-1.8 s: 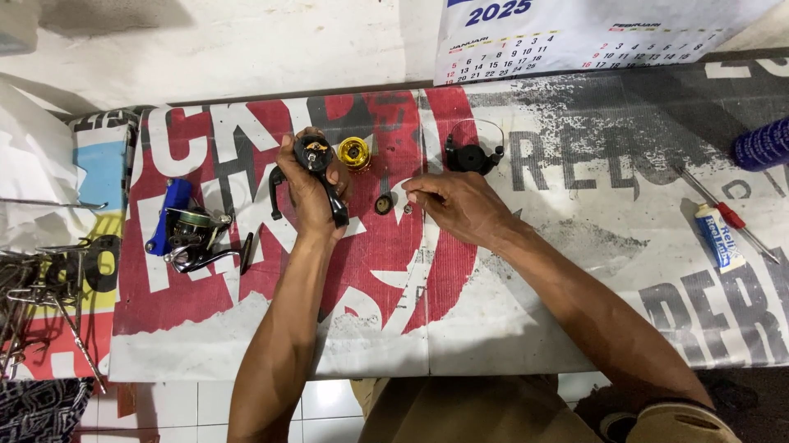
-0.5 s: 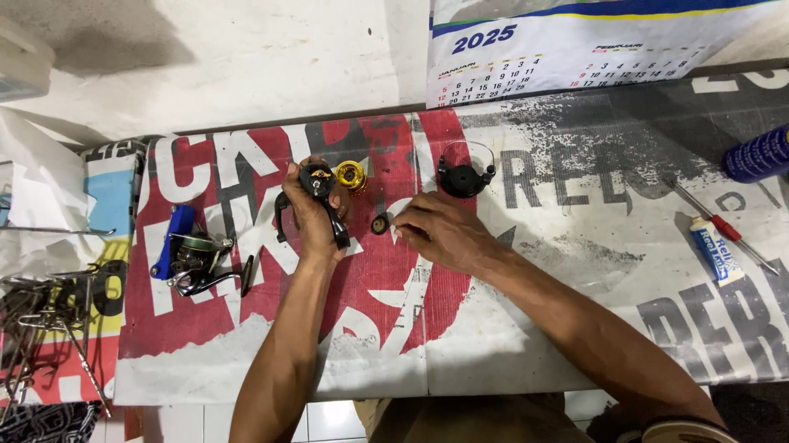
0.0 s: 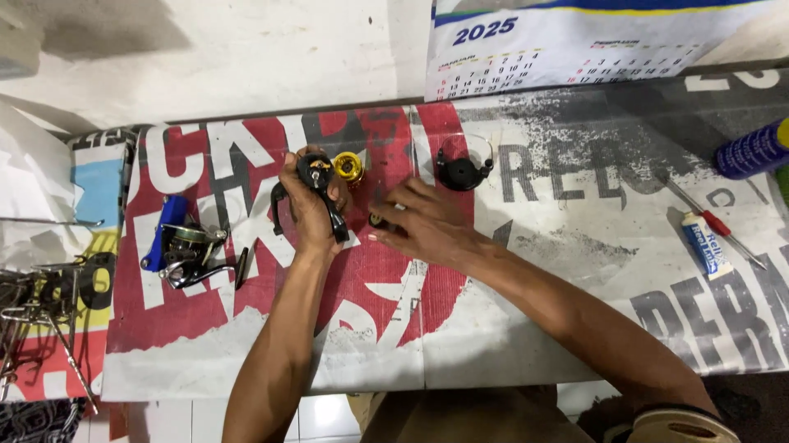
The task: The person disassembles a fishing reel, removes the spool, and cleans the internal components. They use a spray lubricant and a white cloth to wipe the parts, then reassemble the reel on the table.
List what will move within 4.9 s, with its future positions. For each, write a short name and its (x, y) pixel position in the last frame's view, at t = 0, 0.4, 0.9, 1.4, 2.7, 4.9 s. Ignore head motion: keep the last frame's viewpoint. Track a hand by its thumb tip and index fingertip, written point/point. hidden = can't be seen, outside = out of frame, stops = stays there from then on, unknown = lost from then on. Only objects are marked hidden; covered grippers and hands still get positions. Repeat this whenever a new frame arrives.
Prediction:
black fishing reel body: (317, 183) (320, 184) (323, 184) (328, 186) (489, 213) (577, 162)
small round black bearing housing: (377, 219) (387, 225) (395, 224) (406, 220) (523, 220) (426, 215)
blue WD-40 spray can: (756, 151) (756, 151) (756, 151) (756, 151) (756, 151) (674, 235)
left hand: (279, 146)/(331, 171) (285, 157)/(325, 154) (289, 159)/(328, 154) (299, 160)/(335, 153) (509, 180)/(494, 215) (429, 229)/(426, 208)
right hand: (375, 234)/(371, 216) (386, 240)/(374, 217) (402, 233)/(385, 215) (418, 216)/(396, 209) (516, 236)/(516, 189) (734, 206)/(690, 178)

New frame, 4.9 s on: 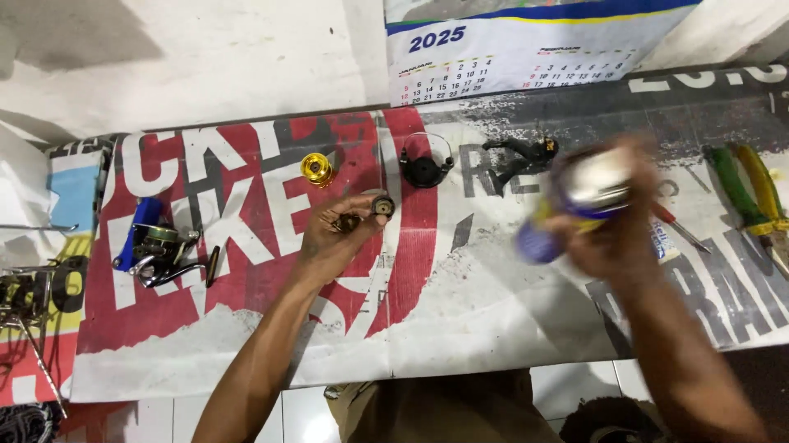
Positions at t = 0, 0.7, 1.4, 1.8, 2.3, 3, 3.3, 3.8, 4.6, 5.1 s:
blue WD-40 spray can: (577, 201) (397, 229) (451, 209) (732, 169) (722, 169) (693, 167) stops
dirty brownish tissue wad: (346, 223) (332, 225) (335, 227) (335, 226) (336, 226) (343, 225) (350, 233) (344, 236) (344, 233) (342, 242)
right hand: (638, 179)/(603, 157) (393, 245)/(374, 199) (446, 225)/(435, 173) (756, 142)/(749, 133) unknown

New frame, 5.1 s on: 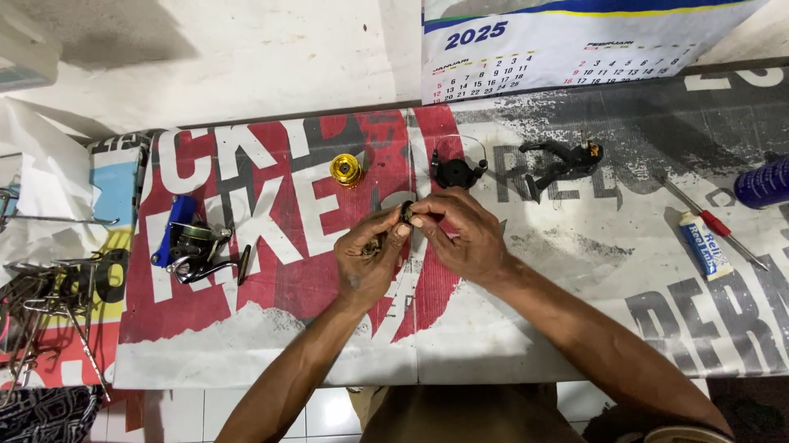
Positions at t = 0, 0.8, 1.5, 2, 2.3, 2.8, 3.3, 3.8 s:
left hand: (403, 225)/(398, 210) (409, 228)/(410, 203) (414, 233)/(414, 208) (410, 233)/(414, 207) (409, 231)/(413, 206) (412, 235)/(411, 210) (400, 225)/(408, 207) (400, 222)/(414, 231)
right hand: (417, 217)/(415, 206) (425, 218)/(429, 208) (436, 234)/(415, 217) (433, 236)/(429, 237) (417, 227)/(439, 219) (415, 238)/(435, 230) (421, 223)/(416, 212) (429, 222)/(422, 211)

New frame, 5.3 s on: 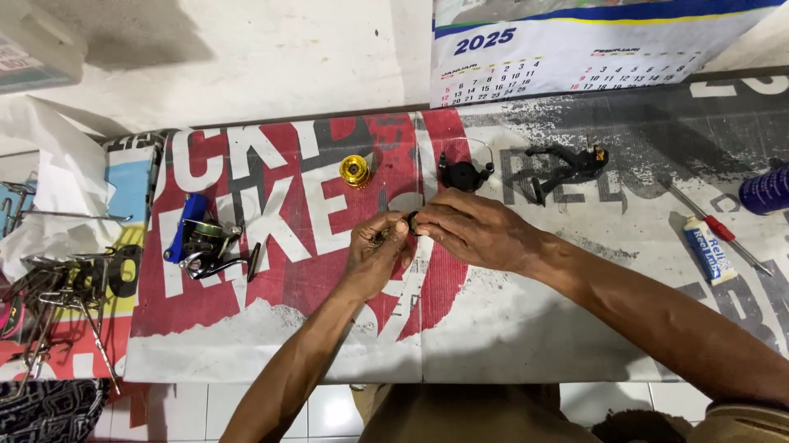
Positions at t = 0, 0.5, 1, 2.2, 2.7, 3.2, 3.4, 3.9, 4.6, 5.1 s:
dirty brownish tissue wad: (376, 239) (378, 250) (378, 259) (384, 243) (384, 258) hidden hidden hidden (386, 240) (389, 237)
left hand: (403, 227)/(413, 221) (407, 228)/(405, 206) (407, 228)/(401, 212) (418, 233)/(417, 212) (423, 241)/(422, 218) (404, 218)/(411, 205) (408, 222)/(415, 204) (415, 224)/(417, 213) (421, 232)/(418, 214) (416, 221)/(418, 201)
right hand: (425, 227)/(413, 214) (420, 216)/(419, 205) (418, 214)/(412, 214) (429, 229)/(447, 233) (433, 225)/(435, 249) (438, 231)/(435, 213) (436, 224)/(427, 209) (434, 230)/(444, 220) (431, 222)/(428, 242) (434, 220)/(447, 216)

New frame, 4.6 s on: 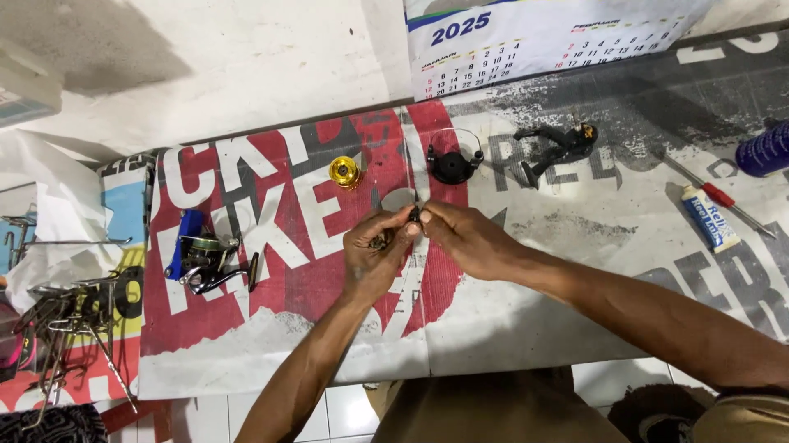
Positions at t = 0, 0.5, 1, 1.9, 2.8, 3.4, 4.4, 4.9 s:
small round black bearing housing: (415, 215) (415, 211) (390, 195) (480, 169) (560, 178) (469, 186) (509, 168) (533, 165)
dirty brownish tissue wad: (380, 239) (382, 235) (389, 239) (489, 223) (550, 222) (472, 227) (668, 137) (644, 178)
left hand: (414, 228)/(409, 210) (408, 217)/(408, 197) (378, 203)/(389, 188) (466, 177)/(480, 163) (544, 183)/(556, 179) (458, 194)/(467, 183) (497, 179)/(505, 159) (517, 179)/(525, 155)
right hand: (423, 217)/(422, 236) (425, 215)/(439, 209) (398, 249)/(395, 233) (490, 230)/(478, 219) (564, 229)/(545, 216) (486, 230)/(474, 219) (682, 139)/(693, 121) (657, 186)/(657, 160)

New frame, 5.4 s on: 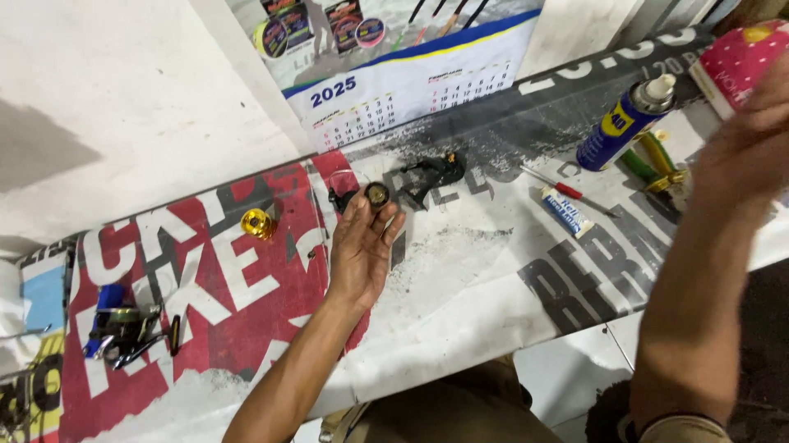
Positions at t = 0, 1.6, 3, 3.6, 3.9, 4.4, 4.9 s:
small round black bearing housing: (376, 194) (344, 203) (261, 220) (260, 218) (266, 219) (279, 220) (287, 224)
clean white tissue: hidden hidden (299, 227) (276, 249) (271, 251) (262, 253) (261, 256)
left hand: (366, 207)/(367, 195) (331, 214)/(344, 197) (253, 231)/(258, 207) (248, 233)/(256, 219) (254, 228)/(264, 214) (277, 231)/(276, 215) (292, 233)/(281, 219)
right hand: outside/(758, 131) (654, 40)/(652, 54) (313, 229)/(307, 225) (276, 262)/(259, 247) (280, 271)/(266, 266) (289, 228)/(289, 215) (291, 230)/(302, 222)

